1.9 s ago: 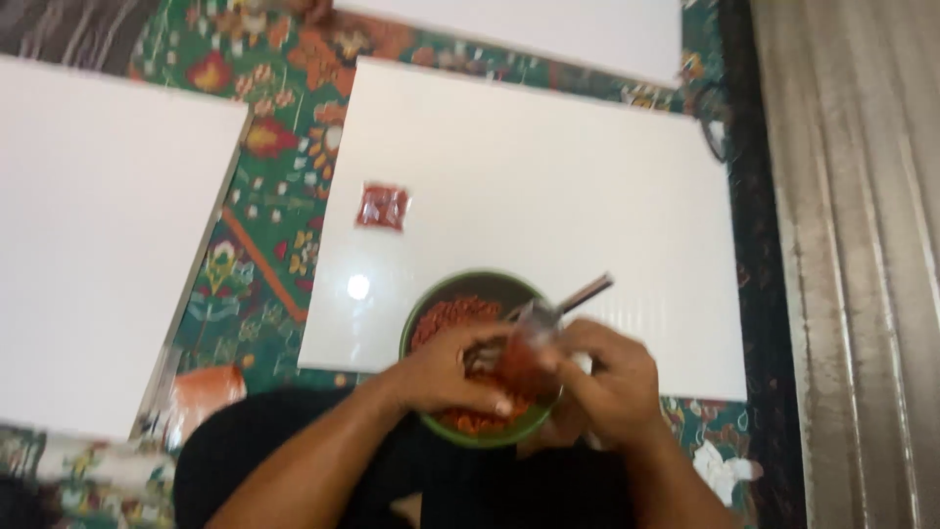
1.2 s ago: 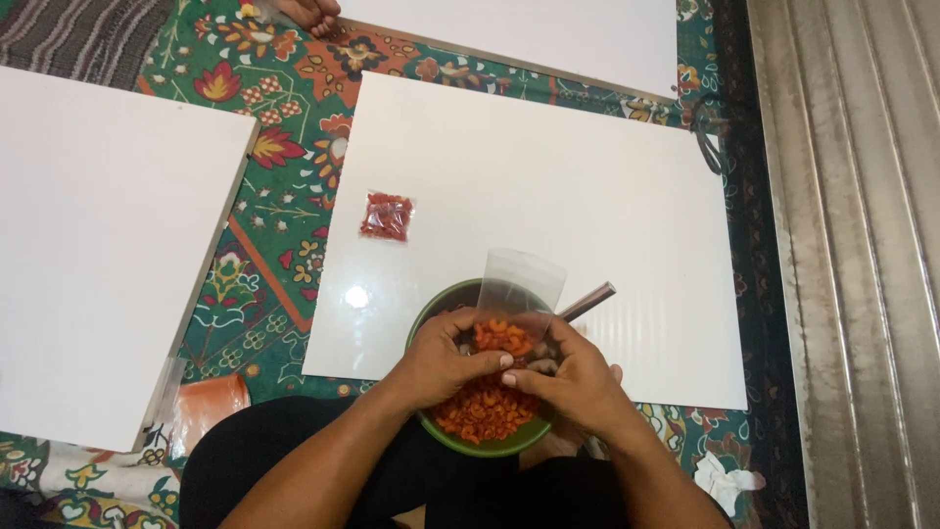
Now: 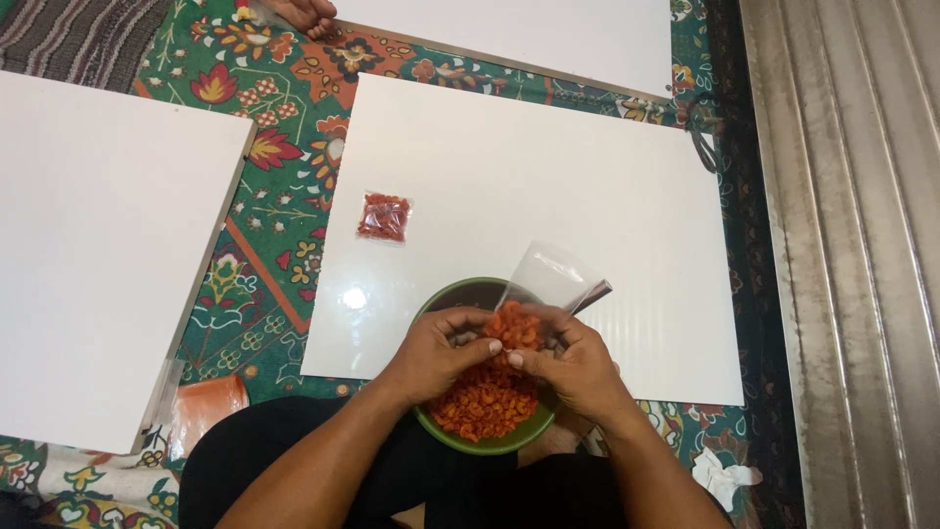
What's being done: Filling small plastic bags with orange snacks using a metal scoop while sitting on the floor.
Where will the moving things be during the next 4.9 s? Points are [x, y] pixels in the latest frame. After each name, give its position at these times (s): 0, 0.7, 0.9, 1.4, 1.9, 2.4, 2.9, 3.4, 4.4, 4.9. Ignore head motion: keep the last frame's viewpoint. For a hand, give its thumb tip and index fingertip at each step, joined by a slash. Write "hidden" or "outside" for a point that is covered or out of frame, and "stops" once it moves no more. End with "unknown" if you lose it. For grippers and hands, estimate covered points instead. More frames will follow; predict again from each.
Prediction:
clear bag of orange snacks: [529, 309] [526, 326] [519, 328] [521, 325] [515, 305] [510, 302] [511, 304] [509, 316] [503, 321] [504, 326]
left hand: [496, 348]/[498, 322] [497, 345]/[499, 321] [506, 370]/[506, 328] [515, 383]/[517, 334] [506, 366]/[509, 324] [507, 367]/[509, 327] [505, 362]/[501, 325] [499, 356]/[503, 319] [482, 316]/[486, 317] [477, 329]/[482, 323]
right hand: [510, 359]/[517, 314] [513, 344]/[513, 327] [514, 344]/[517, 320] [536, 322]/[530, 316] [513, 367]/[515, 331] [512, 365]/[514, 343] [513, 369]/[513, 336] [511, 356]/[517, 321] [530, 316]/[521, 327] [542, 319]/[520, 333]

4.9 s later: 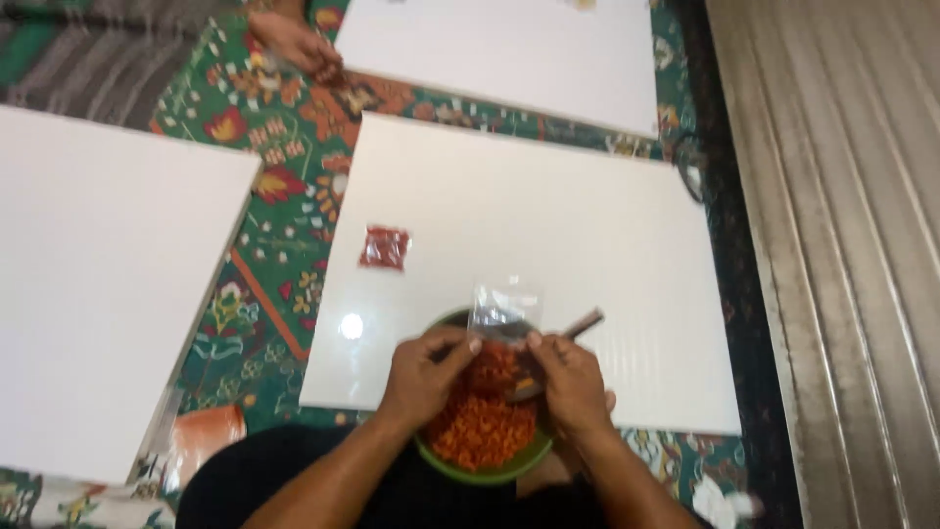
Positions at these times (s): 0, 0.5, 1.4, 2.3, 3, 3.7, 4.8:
clear bag of orange snacks: [499, 345] [494, 338] [496, 356] [495, 354] [497, 352] [508, 452] outside
left hand: [473, 349]/[478, 343] [475, 336]/[477, 334] [477, 343]/[477, 339] [475, 345]/[485, 342] [476, 350]/[479, 337] [474, 463]/[482, 441] outside
right hand: [536, 338]/[515, 353] [521, 332]/[517, 351] [520, 334]/[513, 352] [523, 344]/[512, 350] [521, 349]/[514, 349] [550, 454]/[542, 441] outside

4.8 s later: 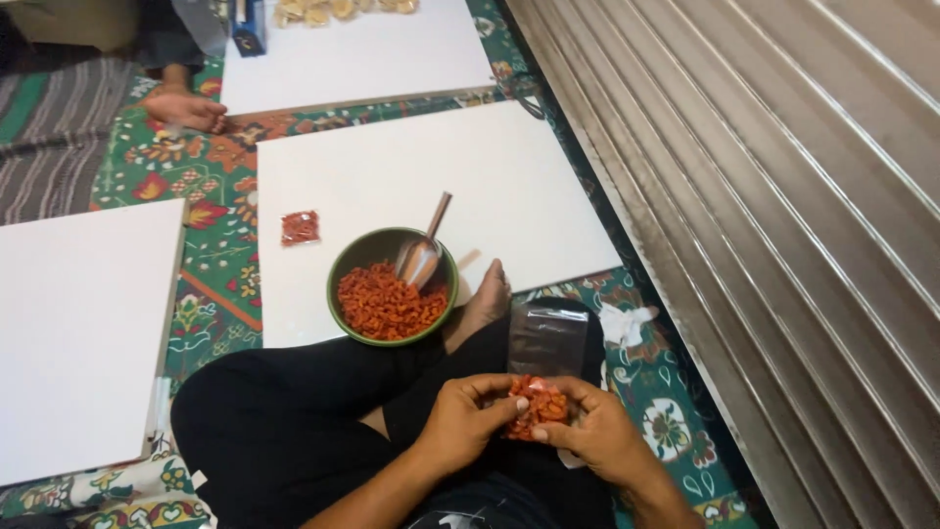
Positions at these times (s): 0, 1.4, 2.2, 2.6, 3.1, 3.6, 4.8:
clear bag of orange snacks: [540, 385] [554, 390] [556, 393] [556, 393] [557, 393] [558, 392] [563, 403]
left hand: [520, 407]/[527, 388] [532, 374]/[539, 384] [534, 380]/[536, 388] [532, 370]/[534, 384] [532, 377]/[527, 355] [537, 384]/[543, 375] [536, 400]/[547, 381]
right hand: [540, 436]/[536, 392] [583, 391]/[577, 392] [585, 399]/[580, 399] [586, 398]/[581, 399] [588, 397]/[582, 398] [588, 403]/[582, 387] [591, 422]/[587, 391]

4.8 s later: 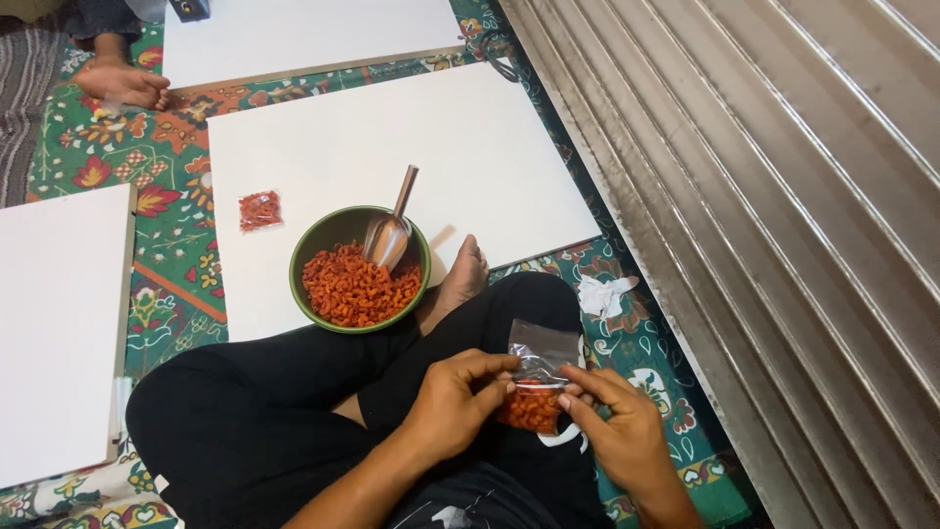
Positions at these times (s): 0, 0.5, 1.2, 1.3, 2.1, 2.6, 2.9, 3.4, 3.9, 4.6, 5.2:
clear bag of orange snacks: [535, 388] [526, 394] [544, 396] [545, 396] [541, 405] [543, 412] [541, 415] [533, 425] [505, 419] [445, 368] [406, 334]
left hand: [506, 386]/[517, 366] [496, 406]/[509, 384] [514, 403]/[527, 388] [515, 402]/[526, 387] [515, 417]/[523, 393] [520, 418]/[525, 399] [515, 411]/[523, 402] [502, 423]/[513, 414] [488, 398]/[505, 390] [440, 391]/[447, 381] [400, 354]/[410, 351]
right hand: [564, 405]/[560, 373] [557, 414]/[550, 383] [576, 412]/[565, 394] [576, 412]/[565, 394] [564, 432]/[557, 397] [560, 435]/[558, 402] [562, 438]/[555, 402] [549, 440]/[548, 411] [535, 401]/[523, 398] [452, 407]/[450, 382] [414, 359]/[411, 354]

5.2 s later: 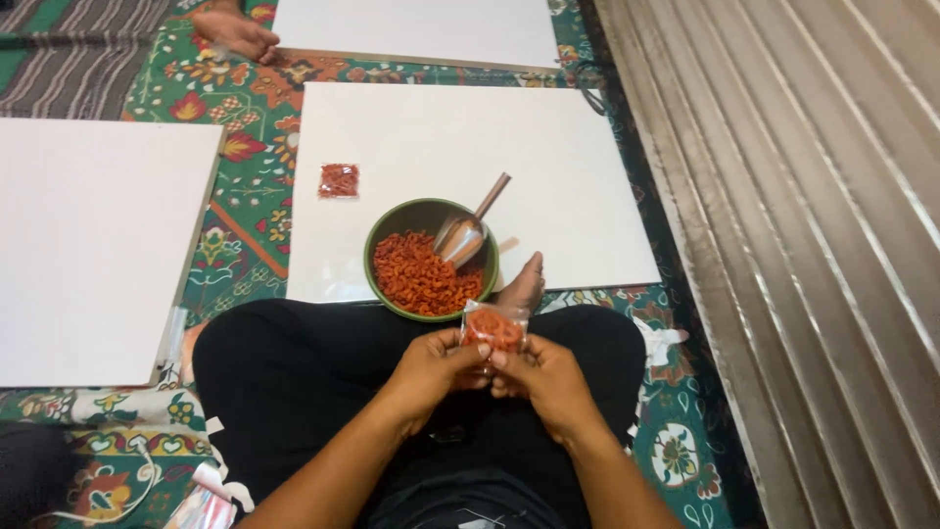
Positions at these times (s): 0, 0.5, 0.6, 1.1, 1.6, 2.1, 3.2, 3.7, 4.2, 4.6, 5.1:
clear bag of orange snacks: [492, 332] [419, 251] [392, 224] [343, 177] [347, 180] [347, 176] [340, 168] stops
pack of empty plastic bags: [185, 353] [185, 353] [185, 353] [185, 353] [185, 353] [185, 353] [185, 353] [185, 353] [185, 353] [185, 353] [206, 315]
left hand: [486, 351]/[493, 350] [412, 258]/[410, 264] [379, 229]/[380, 235] [332, 179]/[338, 181] [331, 184]/[338, 186] [336, 178]/[331, 189] [255, 130]/[232, 112] [187, 293]/[179, 281] [199, 393]/[181, 381] [207, 335]/[204, 324] [209, 325]/[209, 327]
right hand: [498, 359]/[491, 353] [442, 281]/[446, 280] [460, 265]/[463, 266] [502, 242]/[494, 250] [497, 247]/[489, 255] [495, 251]/[486, 257] [490, 248]/[485, 251] [495, 255]/[489, 258] [476, 272]/[476, 271] [471, 273]/[474, 273] [471, 280]/[475, 279]

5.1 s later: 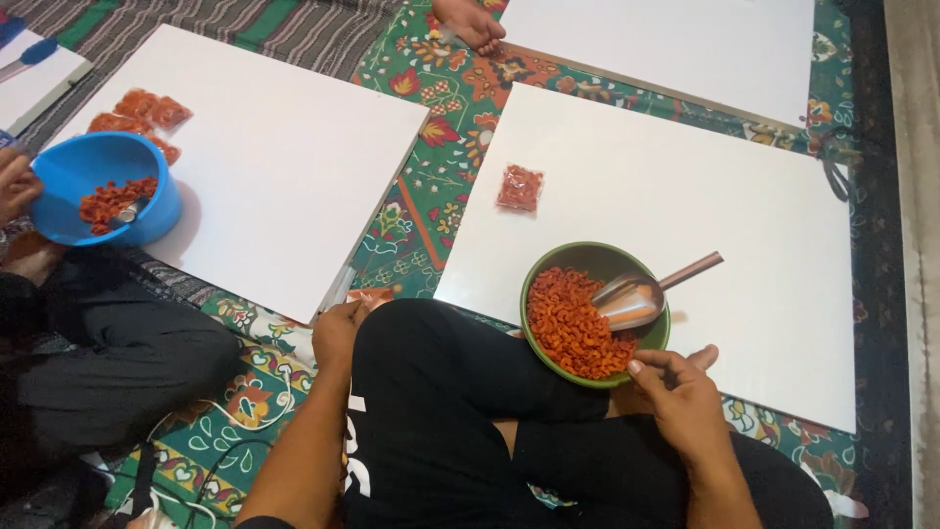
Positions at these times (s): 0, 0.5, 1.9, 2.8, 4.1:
pack of empty plastic bags: [361, 300] [355, 283] [451, 270] [374, 281] [374, 281]
empty clear plastic bag: hidden hidden [585, 354] [590, 404] [593, 424]
left hand: [361, 309]/[359, 307] [309, 274]/[313, 274] [416, 246]/[407, 251] [582, 384]/[596, 344] [559, 374]/[569, 347]
right hand: [635, 368]/[636, 364] [633, 372]/[634, 364] [648, 355]/[624, 364] [662, 373]/[654, 379] [592, 369]/[585, 377]

